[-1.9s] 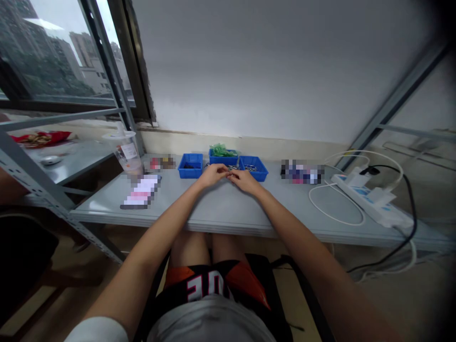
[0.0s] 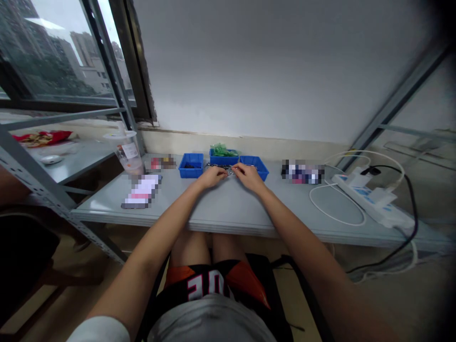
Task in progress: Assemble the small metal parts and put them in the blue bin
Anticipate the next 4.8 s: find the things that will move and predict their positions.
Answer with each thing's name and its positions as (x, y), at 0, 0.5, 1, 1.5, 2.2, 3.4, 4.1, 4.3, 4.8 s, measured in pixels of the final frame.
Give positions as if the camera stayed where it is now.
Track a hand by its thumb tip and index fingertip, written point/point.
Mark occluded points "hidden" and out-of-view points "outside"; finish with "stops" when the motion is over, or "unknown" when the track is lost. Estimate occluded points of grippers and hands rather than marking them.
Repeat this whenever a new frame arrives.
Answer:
left hand: (226, 176)/(228, 179) (224, 166)/(226, 168) (226, 167)/(226, 170) (226, 172)/(224, 177) (227, 172)/(224, 178) (225, 169)/(225, 174) (230, 167)/(231, 169) (231, 170)/(232, 169) (228, 170)/(227, 170)

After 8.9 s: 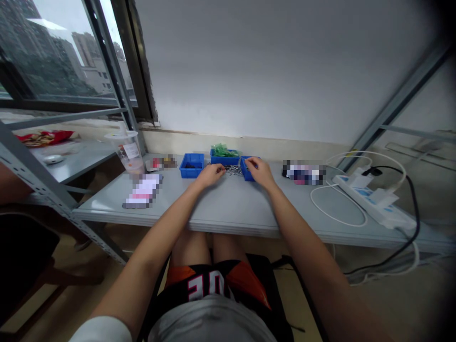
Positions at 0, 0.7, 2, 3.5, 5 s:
left hand: (225, 172)/(225, 172) (222, 180)/(223, 180) (222, 180)/(222, 181) (221, 178)/(223, 179) (227, 171)/(227, 172)
right hand: (246, 162)/(244, 164) (232, 179)/(227, 178) (227, 181)/(224, 181) (229, 179)/(224, 179) (228, 174)/(226, 176)

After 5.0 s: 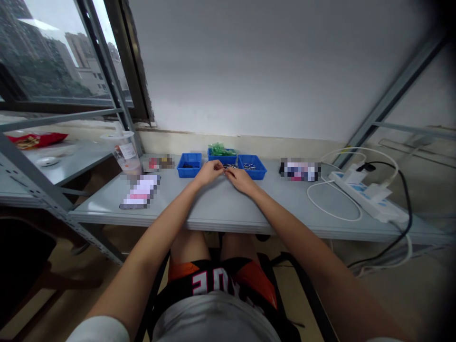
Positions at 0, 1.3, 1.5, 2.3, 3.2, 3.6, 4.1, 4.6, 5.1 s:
right hand: (226, 173)/(223, 175) (227, 172)/(224, 173) (228, 169)/(226, 166) (231, 169)/(228, 172) (230, 171)/(227, 173) (232, 166)/(228, 166) (232, 166)/(228, 166) (233, 166)/(230, 166) (231, 169)/(228, 170)

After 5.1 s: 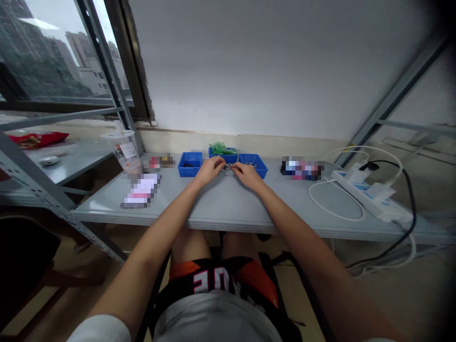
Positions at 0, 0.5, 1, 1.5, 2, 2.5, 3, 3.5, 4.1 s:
small metal part assembly: (228, 164) (229, 165) (228, 165) (229, 167) (227, 169) (248, 162) hidden hidden hidden
left hand: (225, 164)/(225, 165) (225, 164)/(222, 171) (225, 163)/(223, 169) (223, 168)/(224, 170) (222, 169)/(224, 172) (223, 175)/(225, 175) (222, 179)/(222, 180) (222, 179)/(223, 176) (222, 175)/(223, 177)
right hand: (232, 168)/(229, 169) (234, 166)/(230, 168) (232, 168)/(230, 170) (233, 168)/(231, 168) (233, 171)/(230, 171) (249, 162)/(248, 160) (230, 179)/(228, 177) stops

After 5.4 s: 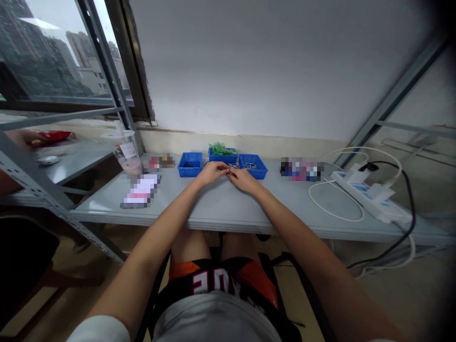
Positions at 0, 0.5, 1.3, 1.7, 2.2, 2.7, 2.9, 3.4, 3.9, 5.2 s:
right hand: (228, 175)/(226, 177) (231, 169)/(227, 168) (233, 171)/(231, 173) (232, 176)/(229, 177) (233, 167)/(232, 167) (233, 175)/(230, 176) (232, 177)/(229, 177) (233, 170)/(231, 171) (232, 171)/(231, 175) (233, 167)/(231, 171)

